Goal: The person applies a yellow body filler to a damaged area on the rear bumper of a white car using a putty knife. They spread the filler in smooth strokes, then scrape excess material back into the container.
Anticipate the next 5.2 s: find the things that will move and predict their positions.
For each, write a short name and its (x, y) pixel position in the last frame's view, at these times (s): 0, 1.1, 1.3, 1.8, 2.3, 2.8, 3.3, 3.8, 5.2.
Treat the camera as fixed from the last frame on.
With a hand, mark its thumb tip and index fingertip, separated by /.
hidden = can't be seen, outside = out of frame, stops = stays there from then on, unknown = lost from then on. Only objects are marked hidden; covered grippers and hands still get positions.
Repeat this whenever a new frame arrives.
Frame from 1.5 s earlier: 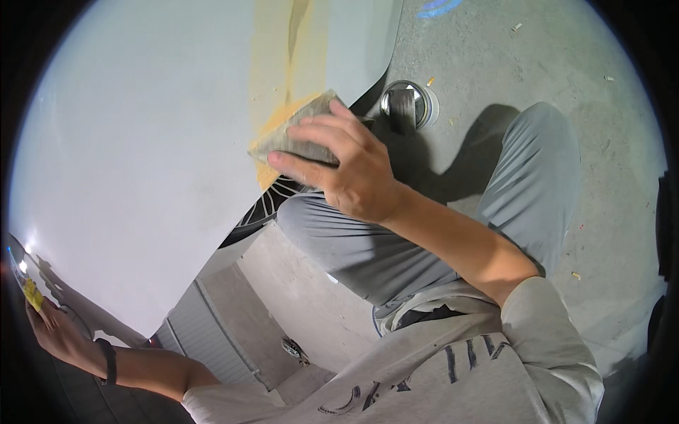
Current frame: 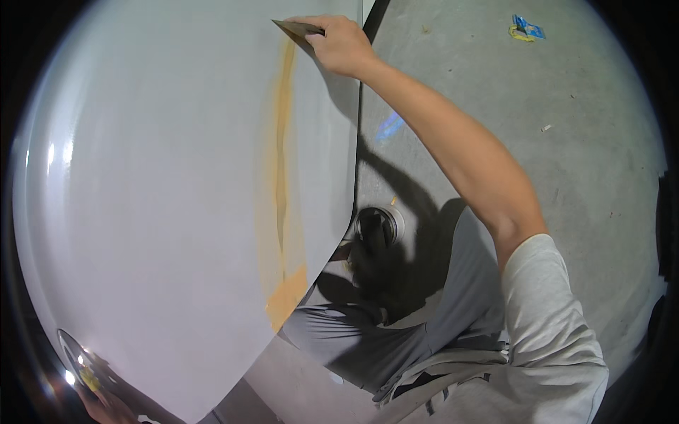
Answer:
putty spreader with yellow filler: (299, 31) (296, 303) (298, 312) (348, 243) (314, 249) (340, 261) (307, 275) (292, 276) (414, 223)
white car door: (170, 159) (188, 253) (189, 256) (180, 230) (175, 225) (173, 224) (180, 242) (181, 249) (171, 242)
left hand: (82, 377)/(72, 369) (68, 370)/(63, 365) (67, 368)/(60, 362) (68, 372)/(58, 364) (67, 369)/(59, 363) (66, 369)/(58, 364) (71, 367)/(66, 362) (68, 374)/(57, 368) (343, 247)/(337, 230)
right hand: (312, 40)/(292, 29) (308, 315)/(282, 318) (310, 328)/(287, 332) (356, 245)/(338, 238) (339, 252)/(310, 256) (354, 265)/(335, 262) (324, 276)/(294, 275) (313, 283)/(282, 280) (415, 226)/(414, 210)

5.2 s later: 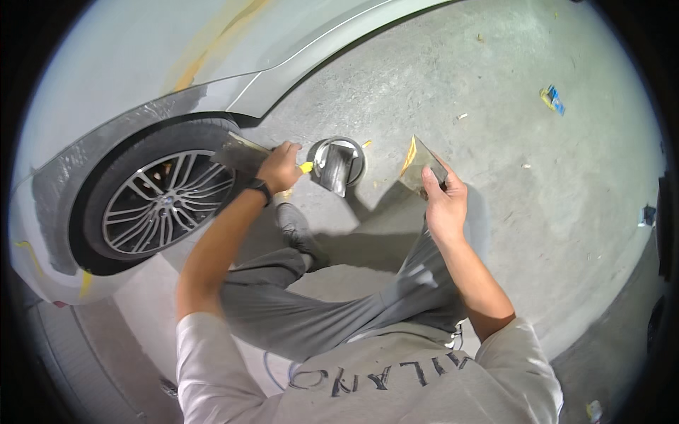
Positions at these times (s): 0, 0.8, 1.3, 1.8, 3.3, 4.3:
putty spreader with yellow filler: (420, 166) (346, 210) (384, 206) (435, 174) (419, 208) (432, 162)
dark steel scraper blade: (335, 170) (375, 141) (389, 140) (380, 180) (344, 162) (339, 168)
white car door: (138, 42) (138, 42) (138, 42) (138, 42) (138, 42) outside
left hand: (299, 168)/(300, 148) (352, 175)/(361, 162) (354, 181)/(370, 151) (350, 204)/(370, 179) (329, 175)/(329, 163) unknown
right hand: (423, 169)/(422, 155) (355, 246)/(327, 239) (386, 245)/(358, 236) (440, 213)/(411, 195) (425, 207)/(428, 175) (449, 152)/(434, 140)

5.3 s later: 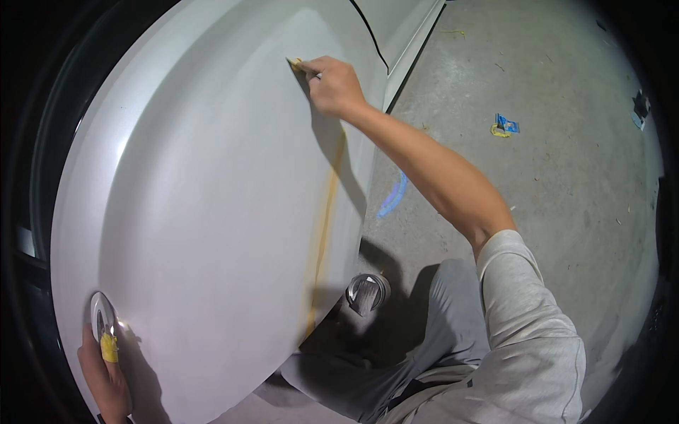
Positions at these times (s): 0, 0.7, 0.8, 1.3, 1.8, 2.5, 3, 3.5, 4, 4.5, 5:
putty spreader with yellow filler: (301, 71) (289, 89) (283, 103) (320, 68) (304, 63) (253, 166) (288, 130) (312, 54) (289, 83) (240, 195) (228, 272)
white car door: (212, 159) (210, 177) (209, 177) (209, 176) (211, 176) (204, 181) (200, 177) (210, 175) (210, 178) (196, 196) (185, 239)
left hand: (100, 346)/(88, 318) (96, 349)/(83, 322) (96, 350)/(83, 322) (96, 344)/(82, 318) (98, 350)/(82, 322) (94, 340)/(80, 312) (96, 334)/(81, 308) (100, 348)/(82, 321) (98, 347)/(80, 320) (93, 329)/(78, 304) (93, 323)/(77, 298)
right hand: (315, 75)/(299, 67) (301, 98)/(291, 86) (295, 118)/(282, 102) (330, 74)/(314, 56) (321, 68)/(299, 54) (274, 182)/(244, 153) (299, 140)/(275, 114) (327, 56)/(303, 42) (306, 90)/(281, 70) (260, 211)/(231, 181) (246, 288)/(212, 264)

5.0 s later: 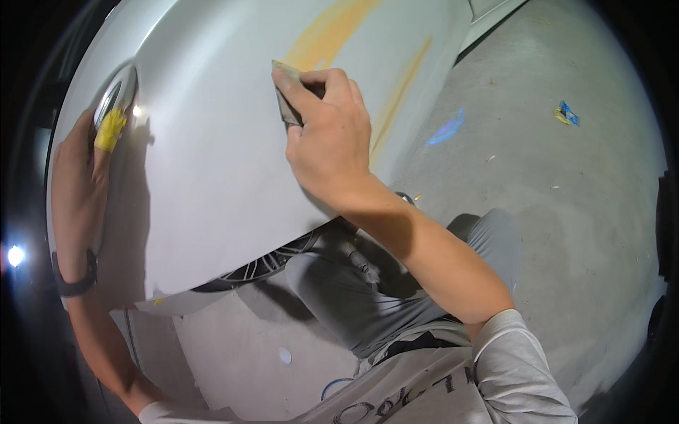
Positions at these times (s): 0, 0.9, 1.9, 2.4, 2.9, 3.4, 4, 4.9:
putty spreader with yellow filler: (290, 95) outside (371, 3) (301, 86) (267, 160) outside outside outside
white car door: (255, 53) (282, 22) (271, 40) (273, 35) (262, 49) (287, 30) (284, 38) (287, 35)
left hand: (98, 143)/(92, 114) (89, 175)/(77, 144) (87, 155)/(76, 132) (97, 141)/(93, 122) (96, 145)/(90, 126) (99, 162)/(87, 140) (100, 178)/(85, 160) (98, 170)/(88, 155)
right hand: (300, 122)/(277, 79) (436, 2)/outside (390, 13)/outside (329, 101)/(292, 70) (294, 181)/(247, 148) outside outside (396, 8)/outside

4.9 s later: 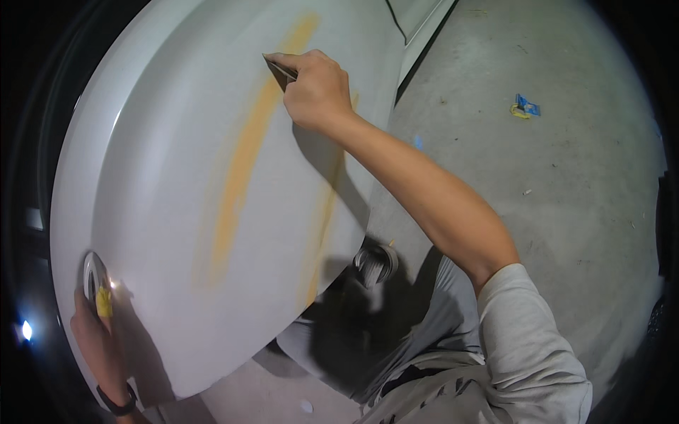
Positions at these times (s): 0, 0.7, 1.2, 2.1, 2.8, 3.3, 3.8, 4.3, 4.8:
putty spreader with yellow filler: (280, 72) (234, 227) (248, 264) (310, 34) (228, 228) (218, 301) (348, 43) (324, 20) (324, 13)
white car door: (217, 138) (202, 148) (203, 148) (215, 143) (195, 151) (192, 173) (213, 139) (219, 139) (216, 134)
left hand: (101, 303)/(87, 289) (93, 292)/(82, 278) (95, 301)/(78, 280) (101, 313)/(80, 292) (97, 286)/(79, 265) (97, 283)/(80, 265) (103, 305)/(82, 286) (106, 316)/(86, 296) (101, 308)/(80, 291)
right hand: (303, 85)/(273, 63) (254, 245)/(219, 219) (281, 273)/(228, 261) (329, 39)/(301, 24) (250, 230)/(213, 214) (244, 308)/(203, 296) (357, 46)/(341, 31) (334, 21)/(321, 11) (339, 18)/(315, 6)

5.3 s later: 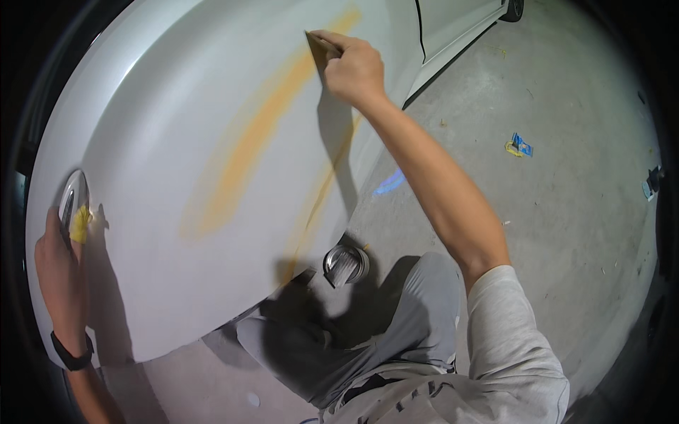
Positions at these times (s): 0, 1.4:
putty spreader with yellow filler: (321, 51) (371, 200)
white car door: (223, 101) (212, 136)
left hand: (69, 238)/(56, 211) (71, 198)/(58, 178)
right hand: (336, 58)/(316, 38) (365, 207)/(351, 177)

